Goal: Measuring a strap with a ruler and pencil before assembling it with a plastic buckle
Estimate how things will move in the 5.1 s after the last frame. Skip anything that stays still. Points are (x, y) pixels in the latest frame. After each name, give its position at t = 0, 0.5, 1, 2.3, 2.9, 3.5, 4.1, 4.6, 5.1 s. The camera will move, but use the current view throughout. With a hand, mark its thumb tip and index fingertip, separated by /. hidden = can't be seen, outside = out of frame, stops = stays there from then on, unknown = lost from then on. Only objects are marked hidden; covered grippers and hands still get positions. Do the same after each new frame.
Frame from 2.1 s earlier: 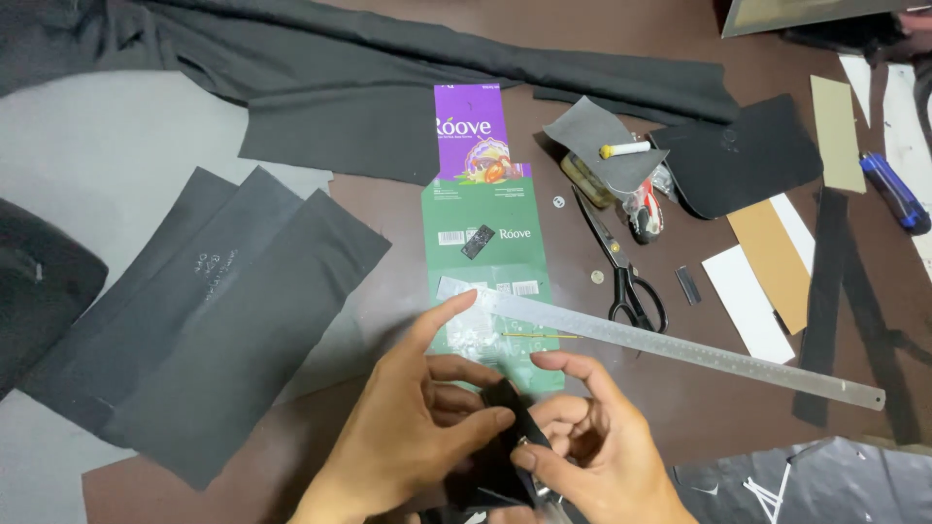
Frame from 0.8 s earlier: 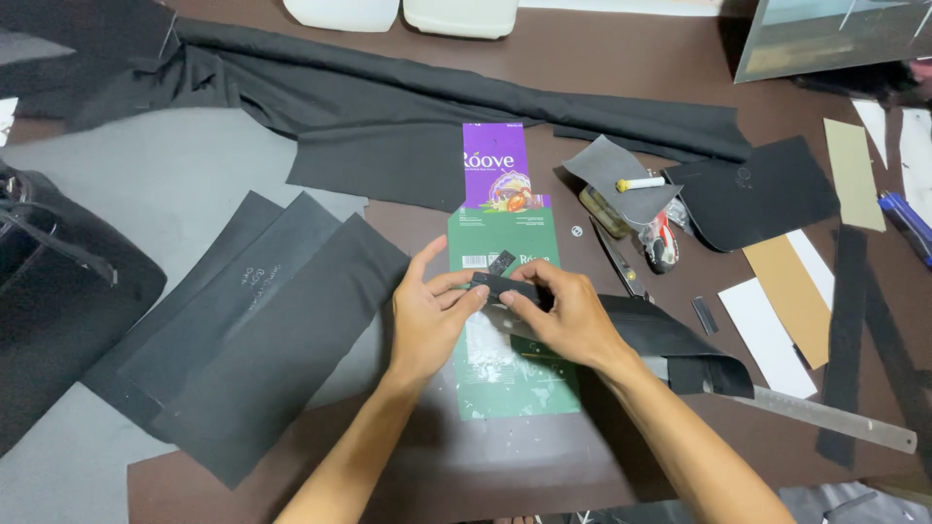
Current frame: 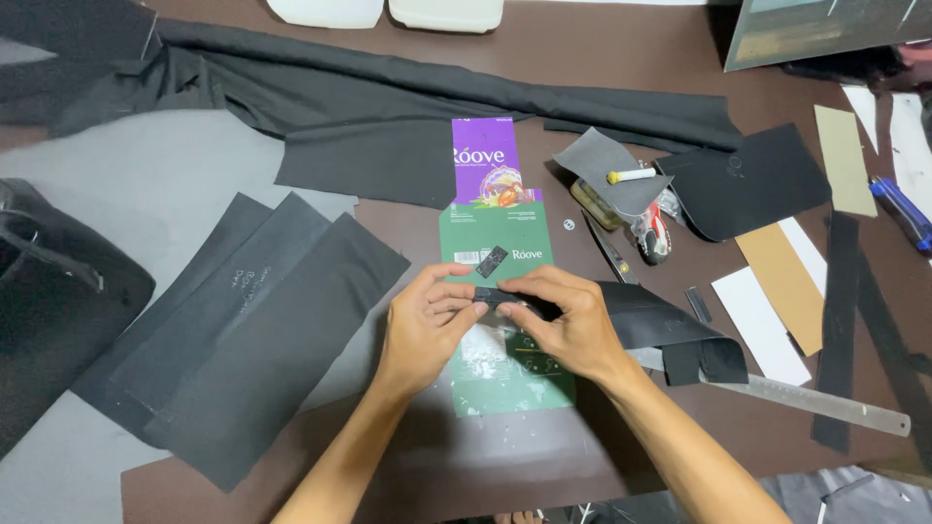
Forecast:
left hand: (484, 308)/(469, 272) (489, 313)/(489, 292) (487, 315)/(486, 301) (491, 314)/(493, 309) (492, 317)/(494, 314) (492, 318)/(494, 315) (493, 317)/(497, 314) (477, 312)/(498, 304) (489, 319)/(473, 275)
right hand: (502, 305)/(499, 288) (505, 309)/(502, 299) (512, 318)/(506, 310) (512, 320)/(507, 317) (512, 321)/(508, 321) stops

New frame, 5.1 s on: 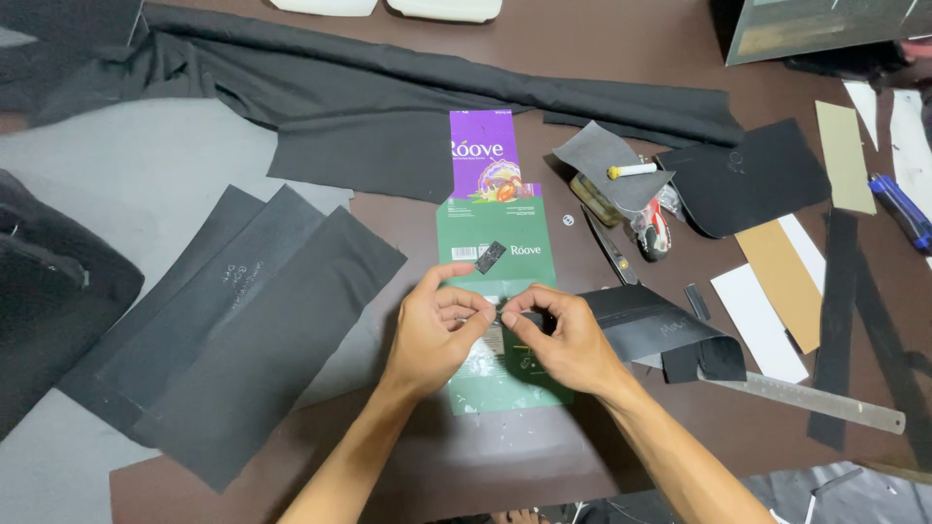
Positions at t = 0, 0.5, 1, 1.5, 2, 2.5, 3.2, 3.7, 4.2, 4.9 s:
black fabric strip with zipper: (626, 319) (627, 322) (632, 330) (641, 345) (645, 352) (566, 366) stops
left hand: (487, 316)/(471, 271) (497, 316)/(468, 271) (501, 321)/(469, 271) (496, 305)/(461, 263) (517, 311)/(483, 266) (528, 319)/(487, 255) (536, 326)/(493, 257) (536, 326)/(496, 260) (534, 324)/(495, 263) (553, 315)/(531, 278)
right hand: (508, 320)/(506, 324) (507, 320)/(508, 322) (520, 316)/(517, 319) (519, 323)/(514, 325) (526, 321)/(518, 320) (556, 313)/(571, 283) (549, 312)/(562, 275) (552, 309)/(571, 253) (572, 288)/(594, 235) (559, 321)/(583, 268)

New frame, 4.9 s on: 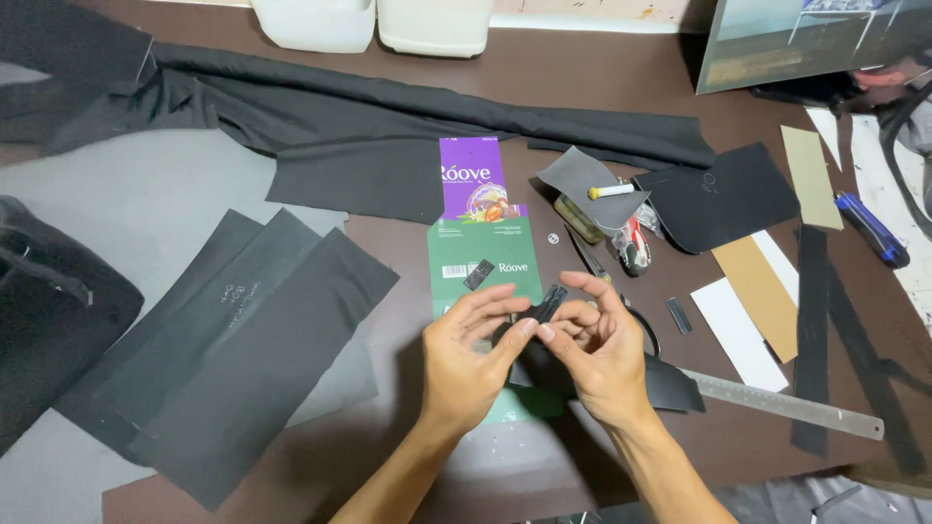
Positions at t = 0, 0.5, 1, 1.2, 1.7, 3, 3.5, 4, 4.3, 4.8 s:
black fabric strip with zipper: (550, 370) (525, 392) (527, 391) (526, 392) (521, 396) (515, 400) (519, 398) stops
left hand: (536, 324)/(515, 290) (529, 324)/(539, 300) (538, 328)/(547, 298) (537, 327)/(546, 305) (545, 335)/(551, 319) (527, 333)/(527, 295) (513, 306)/(507, 280) (534, 332)/(522, 276) (526, 318)/(508, 268) (530, 320)/(509, 269)
right hand: (544, 331)/(565, 280) (580, 321)/(601, 264) (573, 326)/(591, 275) (587, 320)/(583, 289) (568, 333)/(566, 316) (547, 332)/(570, 274) (548, 329)/(580, 269) (552, 322)/(582, 266) (561, 311)/(588, 261) (557, 307)/(591, 252)

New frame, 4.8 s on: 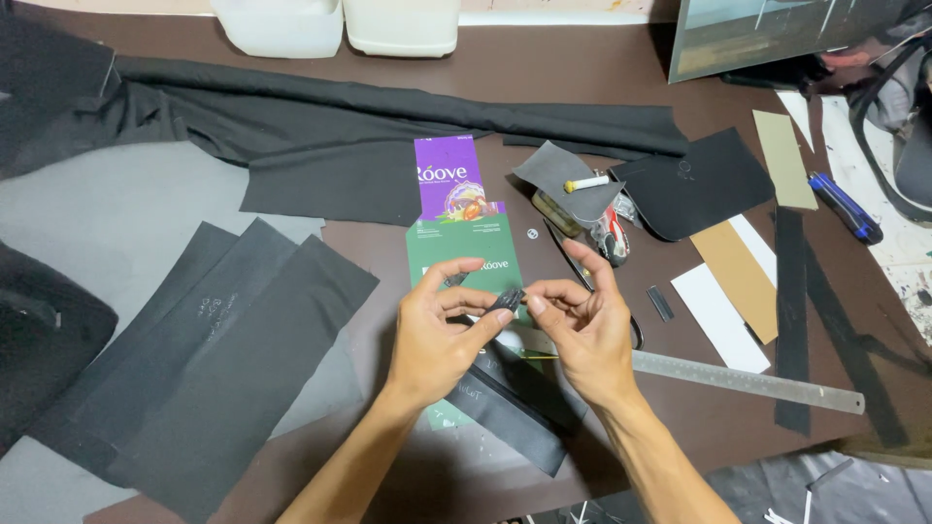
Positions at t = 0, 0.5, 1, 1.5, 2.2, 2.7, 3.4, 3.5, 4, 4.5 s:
left hand: (506, 317)/(483, 267) (505, 315)/(483, 268) (504, 311)/(483, 266) (504, 337)/(495, 272) (500, 352)/(511, 301) (506, 344)/(521, 330) (510, 342)/(520, 333) stops
right hand: (533, 302)/(564, 246) (526, 310)/(567, 245) (519, 312)/(575, 240) (539, 316)/(528, 286) (536, 335)/(529, 305) (541, 349)/(530, 328) (538, 332)/(528, 323) stops

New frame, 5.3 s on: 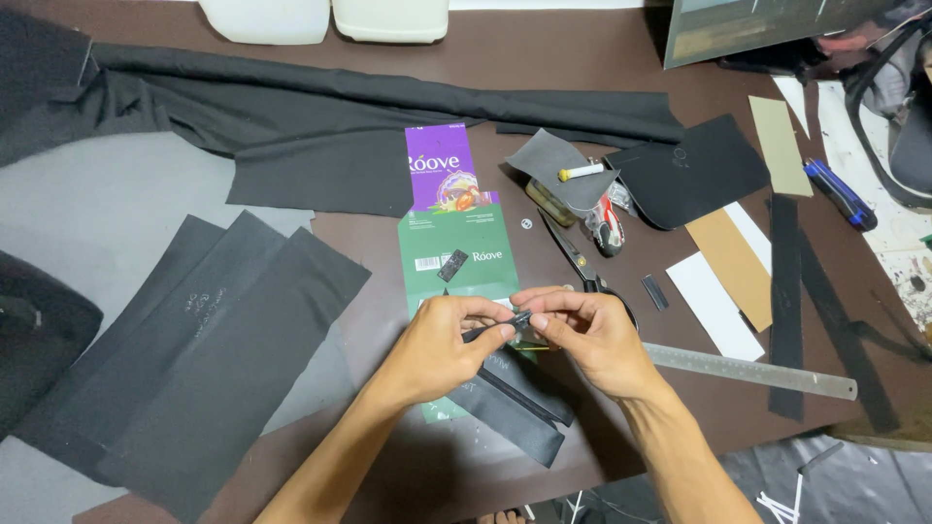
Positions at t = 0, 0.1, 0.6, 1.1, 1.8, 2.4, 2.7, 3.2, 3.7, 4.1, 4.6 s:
left hand: (505, 330)/(513, 322) (506, 330)/(513, 322) (507, 329)/(512, 320) (509, 329)/(514, 320) (510, 328)/(512, 322) (514, 328)/(516, 325) (510, 336)/(512, 332) (513, 347)/(512, 344) (503, 343)/(505, 340) (510, 352)/(507, 348) (499, 325)/(499, 316)
right hand: (533, 321)/(524, 314) (533, 321)/(524, 314) (531, 319)/(523, 314) (532, 321)/(523, 314) (526, 317)/(519, 312) (526, 321)/(520, 315) (534, 324)/(536, 251) (530, 338)/(508, 270) (534, 318)/(524, 254) (528, 341)/(498, 278) (547, 277)/(560, 222)

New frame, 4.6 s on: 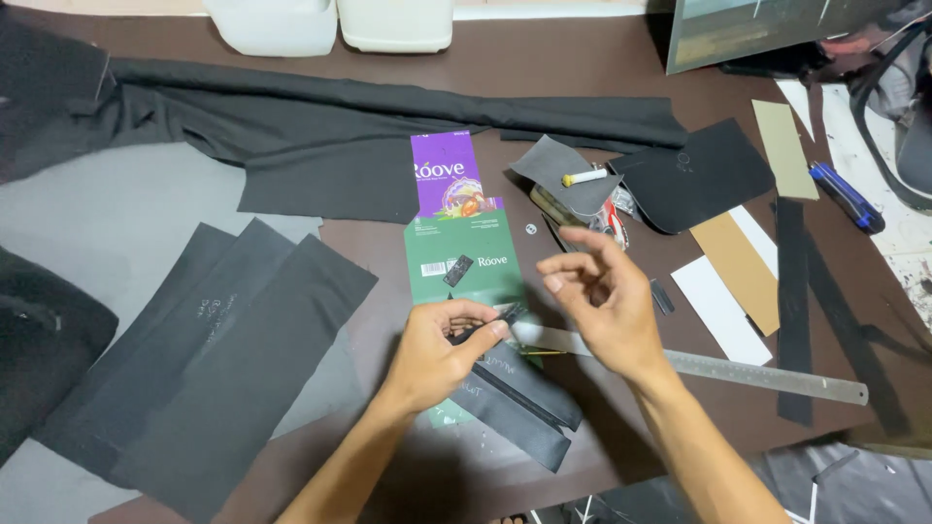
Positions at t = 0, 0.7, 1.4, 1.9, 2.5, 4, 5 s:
left hand: (502, 329)/(502, 320) (501, 315)/(495, 295) (488, 310)/(456, 262) (490, 305)/(455, 261) (490, 310)/(446, 266) (515, 345)/(459, 272) (516, 328)/(503, 312)
right hand: (549, 281)/(562, 228) (515, 304)/(537, 265) (504, 303)/(532, 266) (504, 301)/(533, 265) (508, 311)/(542, 273) (529, 315)/(547, 292) (547, 299)/(596, 246)

